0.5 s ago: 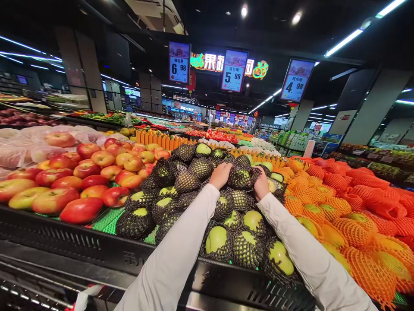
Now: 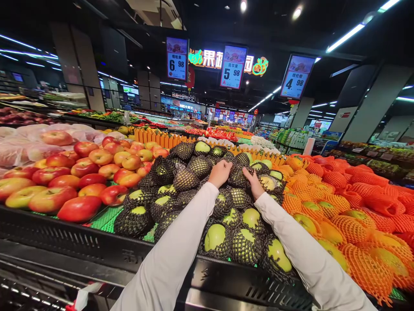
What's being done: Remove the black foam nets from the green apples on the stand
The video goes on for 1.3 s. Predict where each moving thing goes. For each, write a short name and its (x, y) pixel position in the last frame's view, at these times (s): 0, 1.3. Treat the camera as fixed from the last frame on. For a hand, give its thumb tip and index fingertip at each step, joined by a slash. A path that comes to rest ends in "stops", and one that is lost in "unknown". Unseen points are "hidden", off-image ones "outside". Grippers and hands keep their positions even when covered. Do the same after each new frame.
green apple in black foam net: (238, 176) (238, 161)
left hand: (231, 163)/(227, 171) (239, 171)/(232, 150)
right hand: (241, 172)/(243, 167) (259, 166)/(258, 158)

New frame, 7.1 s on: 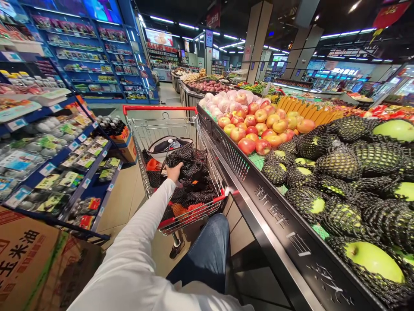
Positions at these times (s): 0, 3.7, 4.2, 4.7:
black foam net: (180, 156) (300, 115) (371, 132) outside
left hand: (185, 164)/(177, 157) (305, 110)/(295, 108) (366, 125)/(358, 126) outside

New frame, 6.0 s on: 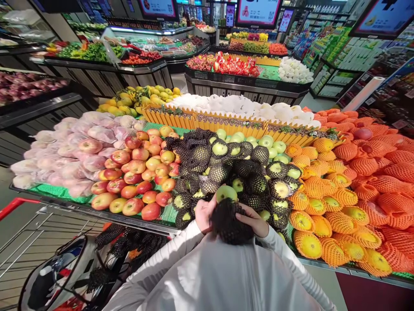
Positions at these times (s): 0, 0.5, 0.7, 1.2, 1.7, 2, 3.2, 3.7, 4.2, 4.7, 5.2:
black foam net: (230, 221) (229, 225) (236, 222) (238, 228) (232, 210) (237, 210) (268, 195) (287, 152) stops
green apple: (226, 197) (231, 202) (234, 207) (238, 227) (232, 209) (237, 210) (268, 195) (287, 151) stops
green apple: hidden hidden hidden hidden hidden hidden hidden hidden hidden (264, 143) (285, 155)
right hand: (236, 215)/(230, 215) (231, 211)/(230, 210) (238, 207)/(237, 206) (238, 205)/(240, 209) (232, 233)/(240, 198) (229, 223)/(242, 194) (275, 195)/(273, 182) (281, 153)/(291, 143) (278, 146)/(293, 139) (269, 148)/(263, 137) (278, 160)/(290, 147)

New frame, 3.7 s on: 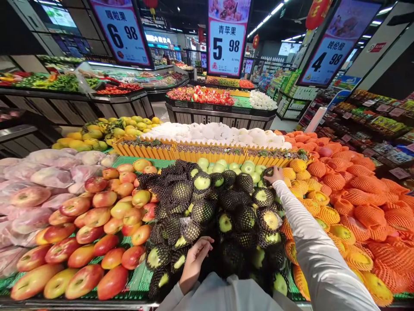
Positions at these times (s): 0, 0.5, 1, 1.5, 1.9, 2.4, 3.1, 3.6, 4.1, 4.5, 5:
green apple: hidden hidden (246, 169) (267, 184) (261, 230) (235, 250) (207, 243) (205, 251) (209, 240) (206, 249) (208, 244)
black foam net: hidden hidden hidden (154, 184) (157, 185) (151, 216) (157, 249) (172, 241) (177, 269) (181, 276) (183, 274)
left hand: (208, 243)/(212, 251) (209, 239)/(212, 247) (205, 240)/(207, 248) (173, 189)/(175, 192) (171, 179)/(174, 184) (149, 223)/(145, 223) (154, 253)/(148, 257) (169, 249)/(161, 249) (177, 263)/(171, 244) (184, 260)/(182, 245) (184, 256)/(182, 249)
right hand: (263, 177)/(271, 167) (260, 171)/(271, 162) (251, 173)/(244, 163) (261, 191)/(270, 175) (274, 239)/(250, 214) (229, 264)/(236, 234) (206, 259)/(206, 231) (208, 270)/(199, 241) (214, 256)/(204, 232) (209, 266)/(201, 236) (214, 260)/(202, 235)

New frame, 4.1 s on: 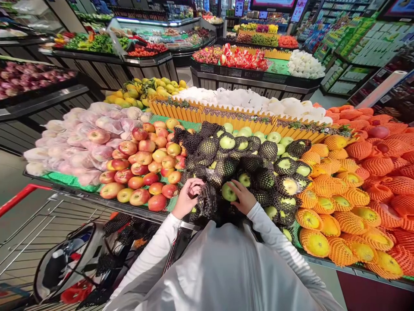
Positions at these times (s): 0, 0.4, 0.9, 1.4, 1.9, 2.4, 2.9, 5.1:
green apple: (230, 191) (226, 196) (228, 194) (228, 194) (229, 193) (229, 193) (229, 193) (206, 189)
black foam net: (206, 199) (209, 204) (210, 203) (212, 203) (221, 222) (229, 222) (225, 219) (203, 201)
left hand: (205, 196)/(201, 183) (211, 195)/(209, 186) (211, 193)/(209, 189) (211, 192)/(209, 189) (229, 209)/(227, 205) (231, 226)/(231, 222) (219, 203)/(222, 196) (194, 190)/(203, 189)
right hand: (232, 204)/(225, 184) (228, 209)/(223, 186) (232, 207)/(224, 186) (231, 206)/(223, 188) (236, 219)/(234, 214) (243, 216)/(245, 214) (233, 214)/(234, 216) (254, 209)/(250, 203)

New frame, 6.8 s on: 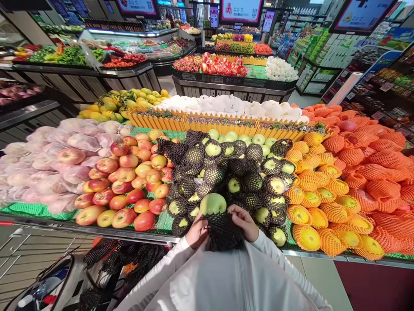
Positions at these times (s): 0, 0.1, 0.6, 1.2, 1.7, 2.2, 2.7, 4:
green apple: (213, 208) (213, 209) (212, 212) (216, 217) (222, 224) (218, 212) (224, 215) (239, 204)
black foam net: (224, 232) (222, 232) (216, 227) (219, 231) (223, 227) (215, 213) (224, 215) (240, 205)
left hand: (209, 221)/(215, 205) (207, 219)/(215, 208) (196, 213)/(210, 210) (202, 215)/(211, 216) (209, 215)/(219, 214) (204, 203)/(216, 201) (220, 217)/(224, 206) (205, 211)/(212, 207)
right hand: (231, 217)/(229, 216) (227, 222)/(228, 217) (233, 220)/(233, 214) (233, 222)/(232, 215) (225, 203)/(230, 206) (237, 212)/(233, 197) (218, 229)/(225, 198) (230, 212)/(247, 192)

